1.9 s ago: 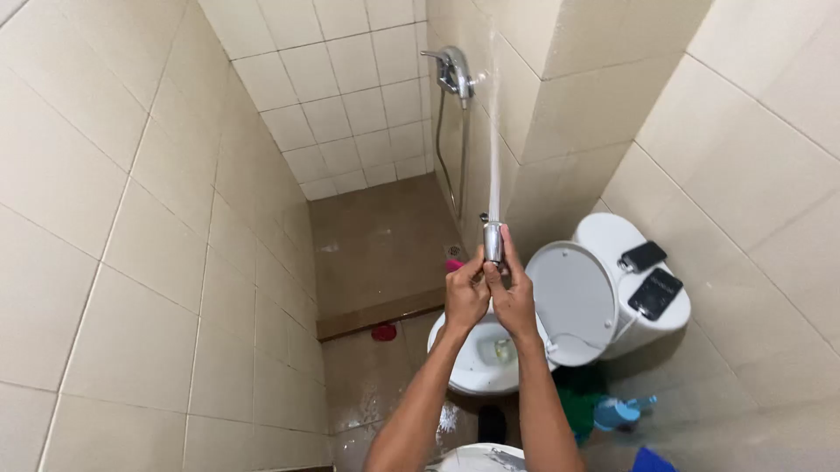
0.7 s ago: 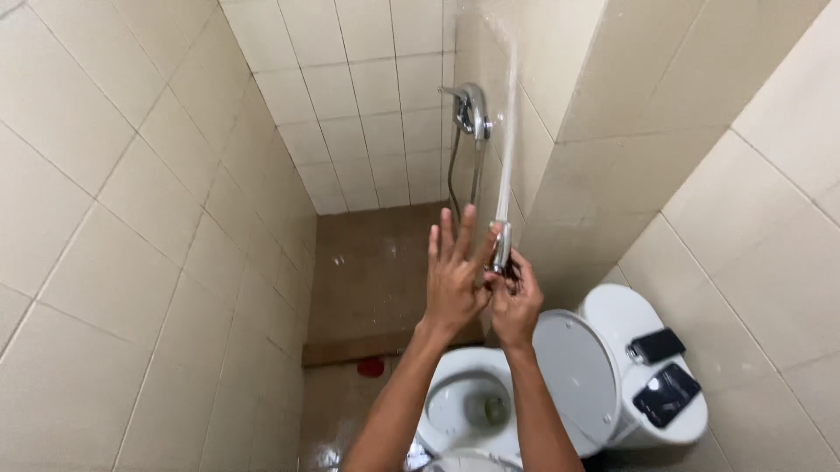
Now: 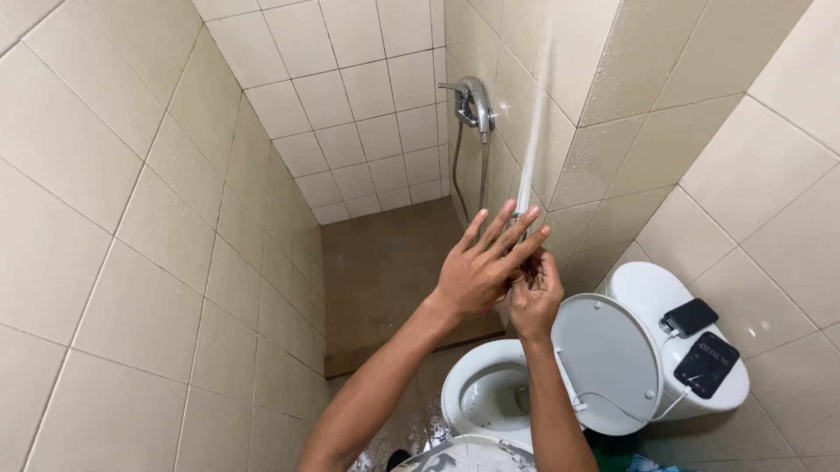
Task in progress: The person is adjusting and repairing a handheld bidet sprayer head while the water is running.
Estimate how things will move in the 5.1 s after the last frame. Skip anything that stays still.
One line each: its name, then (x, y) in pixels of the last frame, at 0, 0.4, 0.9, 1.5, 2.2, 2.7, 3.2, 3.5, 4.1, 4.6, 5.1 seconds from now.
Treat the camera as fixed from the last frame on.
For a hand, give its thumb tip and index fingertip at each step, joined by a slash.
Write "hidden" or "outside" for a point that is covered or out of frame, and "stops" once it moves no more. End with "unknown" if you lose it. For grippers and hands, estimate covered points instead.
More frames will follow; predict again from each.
chrome handheld bidet sprayer: (521, 239) (519, 249) (508, 295) (493, 350) (479, 333) (470, 327) (470, 313) (465, 293) (484, 249) (517, 250) (549, 295)
left hand: (521, 263)/(546, 230) (528, 272)/(548, 241) (533, 324)/(540, 295) (519, 382)/(523, 358) (506, 360)/(505, 333) (504, 347)/(498, 322) (503, 338)/(497, 307) (496, 314)/(494, 289) (507, 274)/(508, 247) (531, 280)/(537, 257) (558, 335)/(578, 316)
right hand: (512, 265)/(522, 248) (521, 279)/(523, 257) (524, 330)/(514, 299) (509, 375)/(501, 349) (492, 354)/(484, 332) (486, 347)/(473, 327) (485, 334)/(471, 311) (481, 317)/(470, 298) (499, 280)/(493, 257) (519, 285)/(523, 262) (549, 333)/(555, 312)

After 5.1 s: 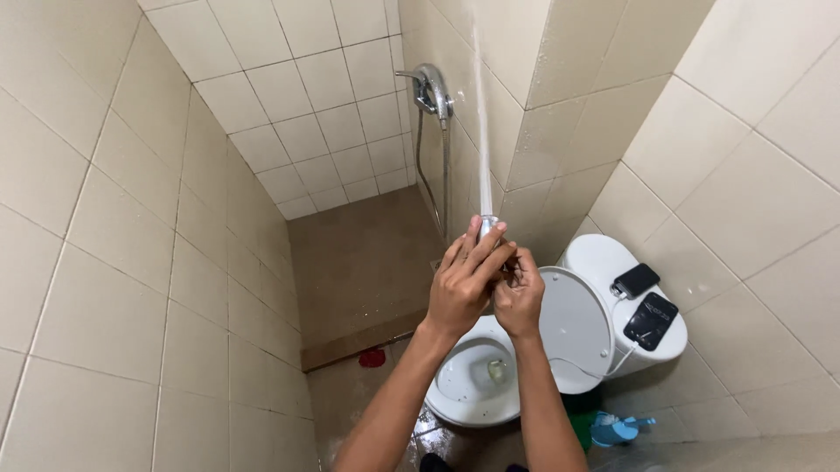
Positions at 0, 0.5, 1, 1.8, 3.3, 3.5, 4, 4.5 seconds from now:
chrome handheld bidet sprayer: (490, 236) (545, 312) (568, 397) (544, 310) (523, 157) (527, 137) (535, 130) (530, 174)
left hand: (497, 265)/(509, 245) (554, 350)/(575, 332) (573, 441)/(602, 427) (547, 349)/(576, 322) (527, 176)/(540, 140) (529, 154)/(544, 115) (539, 149)/(552, 112) (532, 193)/(545, 160)
right hand: (495, 272)/(498, 252) (544, 340)/(546, 323) (559, 423)/(567, 402) (542, 339)/(545, 324) (524, 187)/(527, 168) (528, 166)/(529, 148) (536, 158)/(537, 144) (530, 200)/(533, 187)

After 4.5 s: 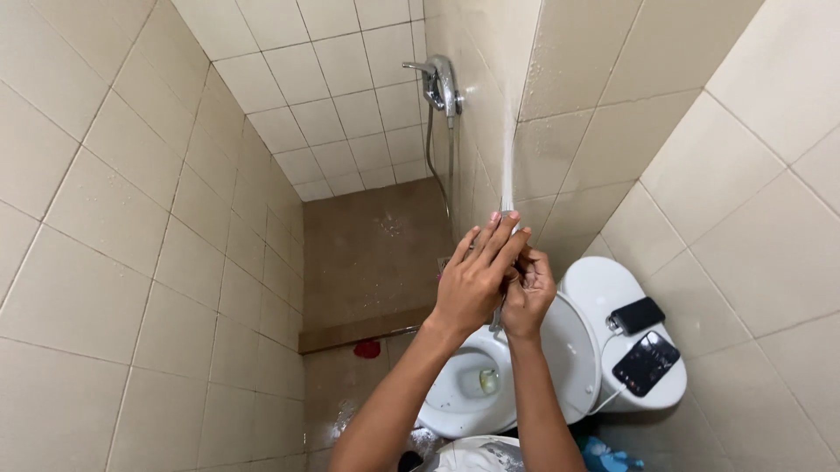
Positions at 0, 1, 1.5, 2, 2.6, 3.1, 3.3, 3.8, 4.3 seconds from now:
chrome handheld bidet sprayer: (509, 236) (475, 422) outside outside outside outside (479, 471) (473, 336) (478, 266)
left hand: (505, 264)/(523, 229) (471, 470)/(487, 445) outside outside outside outside outside (467, 369)/(475, 337) (474, 304)/(483, 259)
right hand: (509, 262)/(516, 247) (475, 443)/(484, 423) outside outside outside outside outside/(490, 468) (469, 354)/(481, 336) (471, 295)/(485, 277)

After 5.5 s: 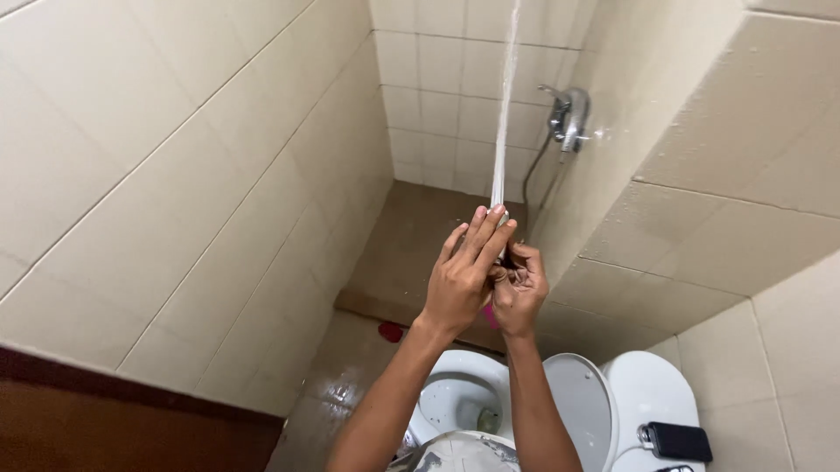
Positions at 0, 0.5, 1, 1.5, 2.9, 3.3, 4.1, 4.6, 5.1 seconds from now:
chrome handheld bidet sprayer: (500, 232) (431, 252) (362, 279) (367, 278) (497, 314) (479, 343) (450, 436) outside outside
left hand: (494, 263)/(509, 222) (436, 280)/(435, 239) (368, 311)/(355, 270) (371, 311)/(359, 271) (476, 340)/(509, 309) (454, 368)/(485, 343) (418, 469)/(454, 456) outside outside
right hand: (496, 261)/(506, 247) (437, 277)/(443, 257) (371, 303)/(375, 280) (375, 305)/(380, 279) (483, 336)/(507, 325) (463, 365)/(487, 360) (439, 452)/(458, 443) outside outside

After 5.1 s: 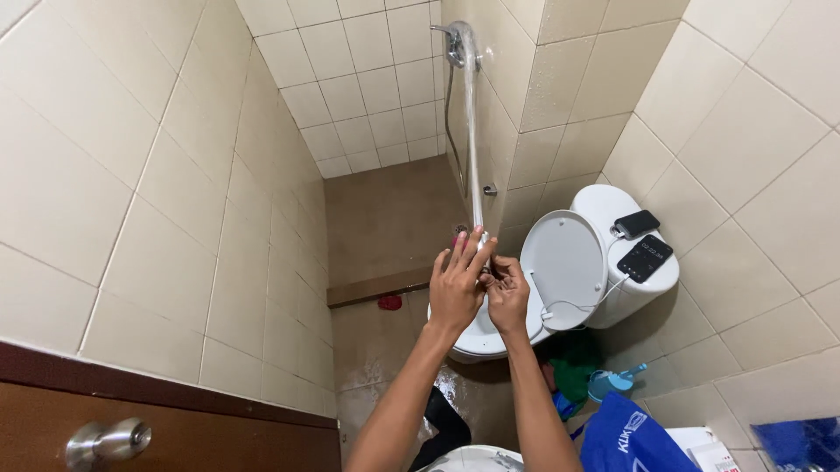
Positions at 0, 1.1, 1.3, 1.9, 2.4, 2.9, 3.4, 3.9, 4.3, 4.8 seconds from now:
chrome handheld bidet sprayer: (482, 249) (512, 141) (514, 136) (512, 145) (502, 171) (502, 190) (509, 223) (519, 265) (525, 252) (523, 177)
left hand: (481, 276)/(491, 239) (510, 162)/(523, 126) (512, 157)/(525, 121) (508, 162)/(521, 132) (498, 186)/(511, 158) (499, 202)/(510, 175) (505, 240)/(517, 212) (517, 286)/(529, 256) (523, 274)/(534, 244) (523, 192)/(533, 163)
right hand: (483, 273)/(489, 260) (509, 169)/(517, 158) (511, 161)/(520, 152) (509, 166)/(516, 160) (499, 190)/(505, 187) (499, 209)/(505, 207) (507, 242)/(512, 237) (516, 287)/(521, 280) (520, 273)/(525, 266) (519, 199)/(526, 192)

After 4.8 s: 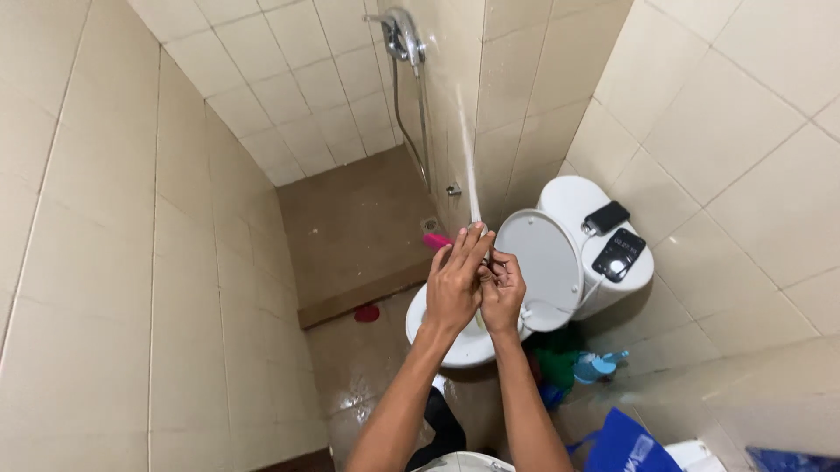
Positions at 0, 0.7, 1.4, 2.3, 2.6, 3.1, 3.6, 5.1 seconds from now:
chrome handheld bidet sprayer: (480, 243) (461, 137) (446, 84) (394, 120) (370, 158) (359, 171) (391, 114) (475, 67)
left hand: (482, 265)/(488, 233) (465, 160)/(468, 121) (454, 100)/(452, 64) (418, 127)/(399, 101) (395, 164)/(372, 143) (380, 180)/(362, 157) (417, 123)/(397, 99) (479, 90)/(485, 43)
right hand: (479, 265)/(486, 252) (464, 165)/(471, 154) (454, 111)/(455, 100) (409, 141)/(405, 129) (385, 178)/(377, 161) (378, 188)/(367, 172) (407, 138)/(401, 121) (471, 89)/(485, 74)

